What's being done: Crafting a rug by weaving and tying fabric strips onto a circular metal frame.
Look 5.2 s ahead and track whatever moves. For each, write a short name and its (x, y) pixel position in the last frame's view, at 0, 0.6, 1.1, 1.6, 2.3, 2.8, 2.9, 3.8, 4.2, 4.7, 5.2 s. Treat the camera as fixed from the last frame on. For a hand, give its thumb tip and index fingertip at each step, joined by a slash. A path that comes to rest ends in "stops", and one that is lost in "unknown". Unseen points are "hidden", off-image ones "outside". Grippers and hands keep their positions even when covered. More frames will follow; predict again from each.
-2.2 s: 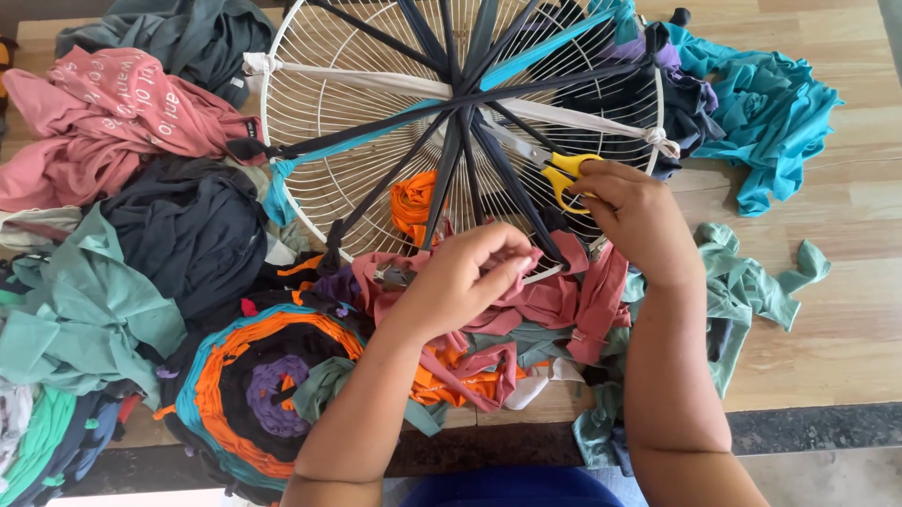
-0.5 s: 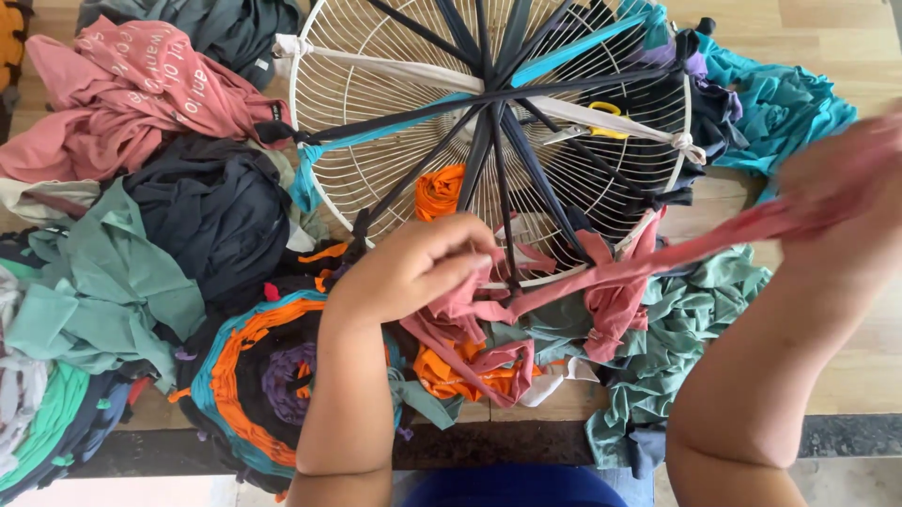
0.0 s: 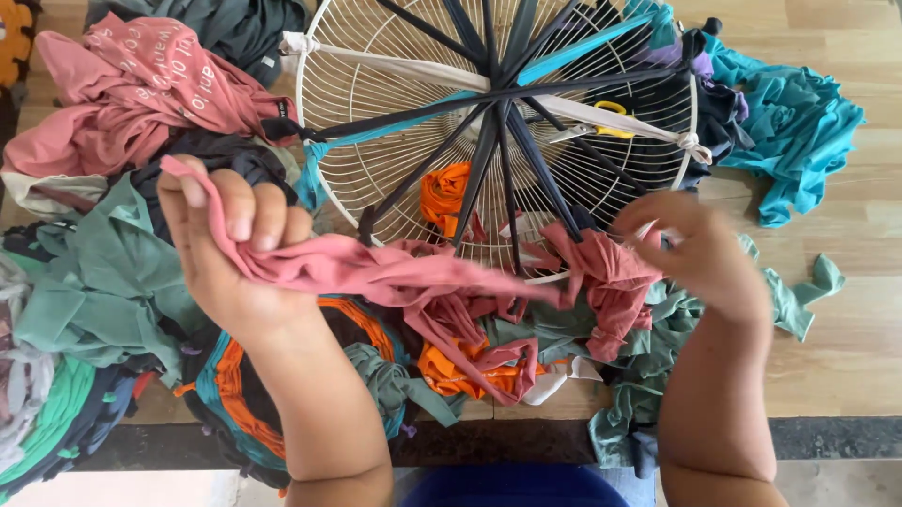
long tangled pink fabric strip: (465, 282) (442, 274) (502, 250) (495, 269) (529, 281) (411, 240) (368, 237) (534, 278) (563, 259) (387, 202) (404, 225)
left hand: (197, 186)/(214, 196) (211, 182)/(233, 186) (338, 172)/(349, 158) (219, 183)/(237, 181) (375, 262)/(395, 246) (372, 269)/(390, 227) (308, 280)/(322, 241) (475, 274)/(481, 261) (545, 289)/(550, 282) (224, 242)/(257, 234) (293, 264)/(324, 241)
right hand: (622, 247)/(612, 236) (548, 290)/(530, 265) (685, 160)/(657, 174) (646, 227)/(635, 222) (664, 123)/(652, 114) (527, 306)/(517, 274) (549, 268)/(546, 251) (621, 227)/(601, 226) (625, 238)/(598, 205) (651, 243)/(639, 210) (737, 192)/(721, 186)

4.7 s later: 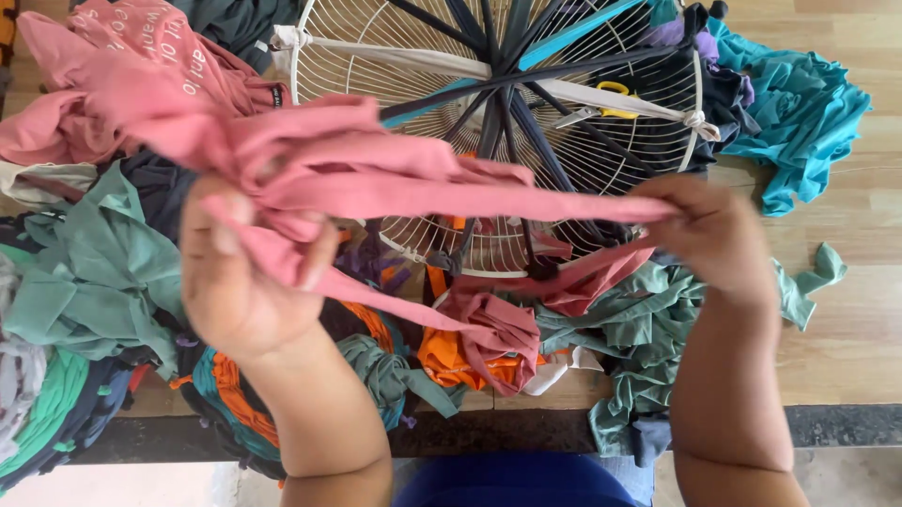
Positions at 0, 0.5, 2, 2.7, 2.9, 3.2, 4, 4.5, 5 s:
long tangled pink fabric strip: (381, 190) (398, 213) (559, 243) (534, 349) (538, 354) (541, 359) (526, 337) stops
left hand: (213, 230)/(246, 222) (284, 252)/(315, 229) (536, 277)/(553, 262) (552, 270)/(553, 252) (557, 290)/(560, 277) (542, 322)/(546, 310) (377, 160)/(398, 156) (439, 175)/(458, 178) (495, 220)/(505, 219)
right hand: (648, 231)/(637, 198) (736, 179)/(720, 173) (608, 261)/(615, 185) (600, 319)/(579, 285) (593, 307)/(581, 291) (572, 275)/(580, 255) (554, 288)/(561, 281) (563, 220)/(565, 184) (561, 250)/(549, 233)

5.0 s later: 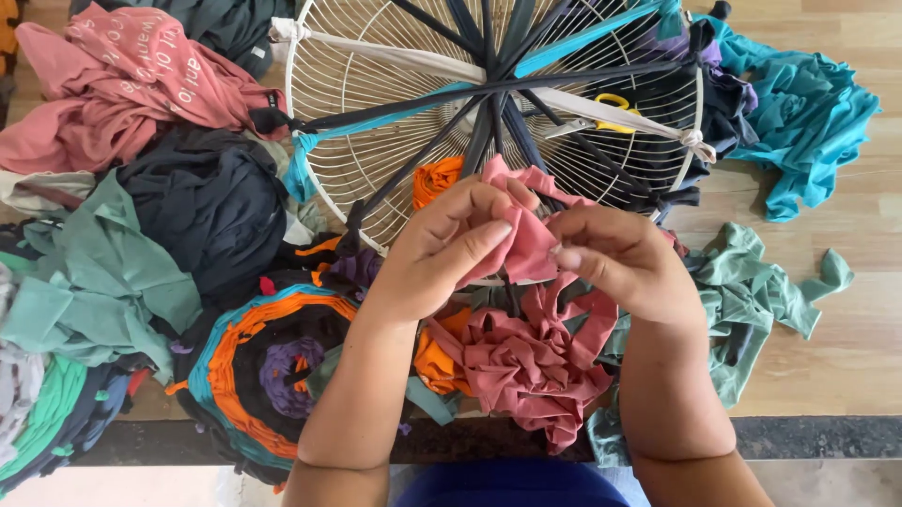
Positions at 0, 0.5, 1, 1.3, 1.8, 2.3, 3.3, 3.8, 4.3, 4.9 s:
left hand: (498, 225)/(509, 224) (490, 205)/(502, 206) (515, 269)/(515, 272) (422, 287)/(432, 283) (530, 292)/(528, 280) (513, 206)/(538, 212) (528, 216)/(531, 199) (537, 242)/(557, 224) (540, 238)/(537, 218) (533, 219)/(528, 214)
right hand: (567, 255)/(555, 237) (552, 265)/(548, 237) (541, 255)/(538, 201) (663, 171)/(656, 152) (653, 210)/(642, 204) (649, 321)/(604, 301) (598, 247)/(607, 227) (582, 258)/(583, 243) (583, 258)/(589, 239) (561, 234)/(580, 213)

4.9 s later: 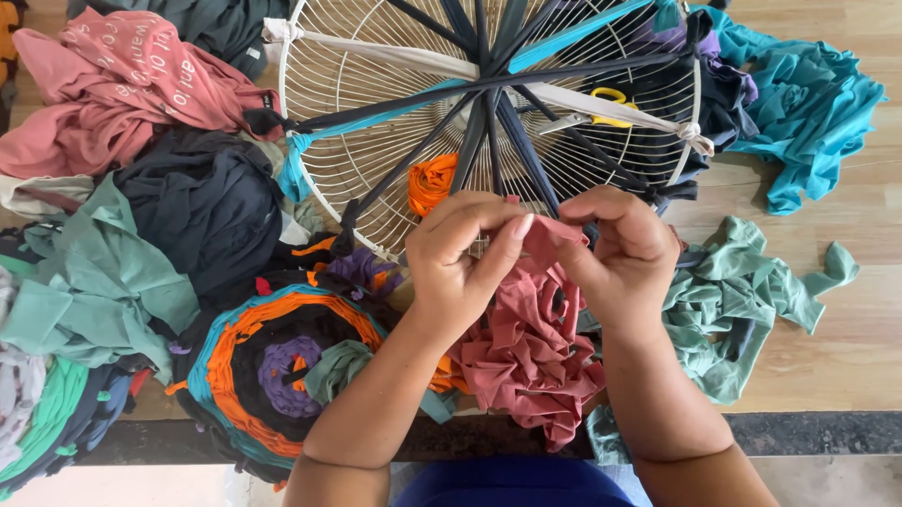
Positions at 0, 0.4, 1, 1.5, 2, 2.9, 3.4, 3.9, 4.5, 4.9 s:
left hand: (526, 220)/(521, 215) (528, 227)/(526, 213) (524, 210)/(519, 207) (527, 213)/(522, 202) (543, 224)/(515, 195) (461, 181)/(471, 169) (576, 254)/(554, 219) (568, 242)/(549, 233) (590, 271)/(565, 251) (578, 260)/(566, 258)
right hand: (555, 234)/(574, 212) (568, 228)/(582, 219) (549, 219)/(565, 210) (545, 217)/(565, 213) (575, 235)/(541, 203) (526, 277)/(531, 255) (577, 217)/(582, 207) (605, 205)/(597, 204) (594, 210)/(603, 211) (580, 237)/(585, 226)

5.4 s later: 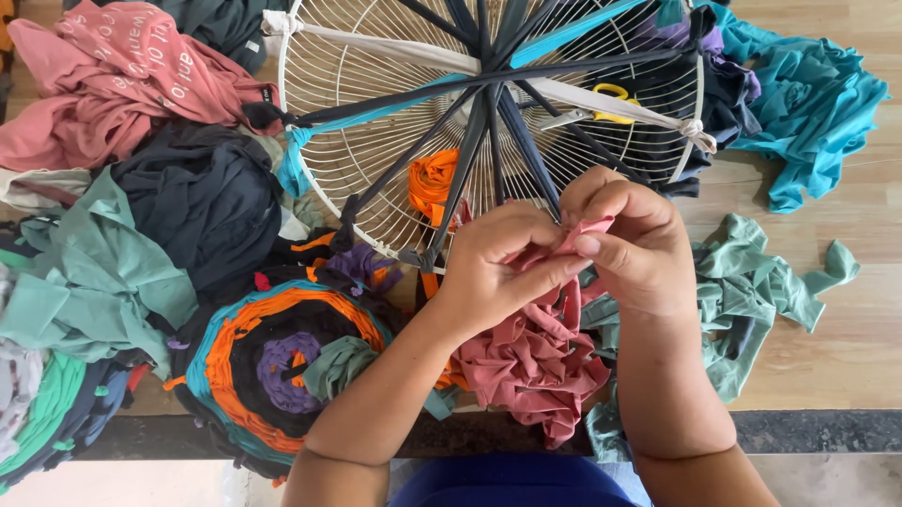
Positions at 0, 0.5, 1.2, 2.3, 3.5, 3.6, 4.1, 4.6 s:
left hand: (582, 263)/(563, 248) (578, 242)/(568, 229) (569, 249)/(564, 232) (507, 206)/(512, 199) (554, 234)/(550, 219) (552, 231)/(547, 218) (541, 222)/(537, 207) (535, 216)/(527, 208)
right hand: (582, 244)/(591, 241) (598, 208)/(597, 203) (589, 241)/(583, 233) (546, 240)/(557, 234) (574, 214)/(579, 202) (572, 217)/(577, 200) (564, 224)/(574, 209) (552, 229)/(563, 219)

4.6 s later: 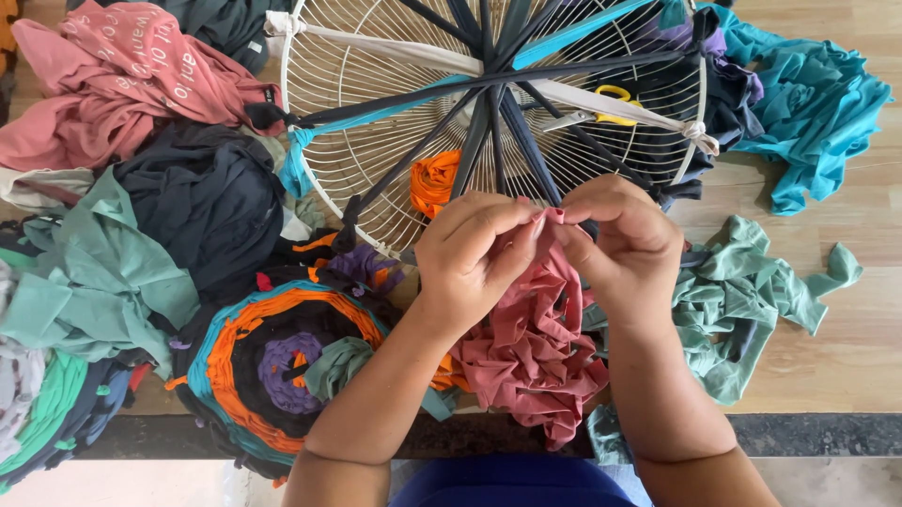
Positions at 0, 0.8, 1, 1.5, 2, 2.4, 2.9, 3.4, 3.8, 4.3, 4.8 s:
yellow-handled scissors: (595, 113) (595, 113) (595, 113) (595, 113) (595, 113) (580, 119) (508, 175) (526, 150) (614, 169) (641, 180) (531, 208)
left hand: (537, 217)/(528, 209) (536, 220)/(535, 200) (525, 212)/(527, 199) (516, 203)/(518, 192) (512, 192)/(516, 183) (524, 189)/(531, 181) (511, 178)/(518, 169) (503, 179)/(511, 169) (540, 209)/(536, 192) (548, 223)/(548, 211) (498, 190)/(503, 185)
right hand: (554, 230)/(564, 221) (550, 225)/(556, 211) (561, 227)/(556, 205) (535, 252)/(548, 240) (625, 145)/(632, 125) (607, 139)/(622, 125) (546, 198)/(553, 197) (556, 190)/(554, 164) (561, 209)/(595, 162) (568, 211)/(610, 168) (540, 249)/(550, 182)

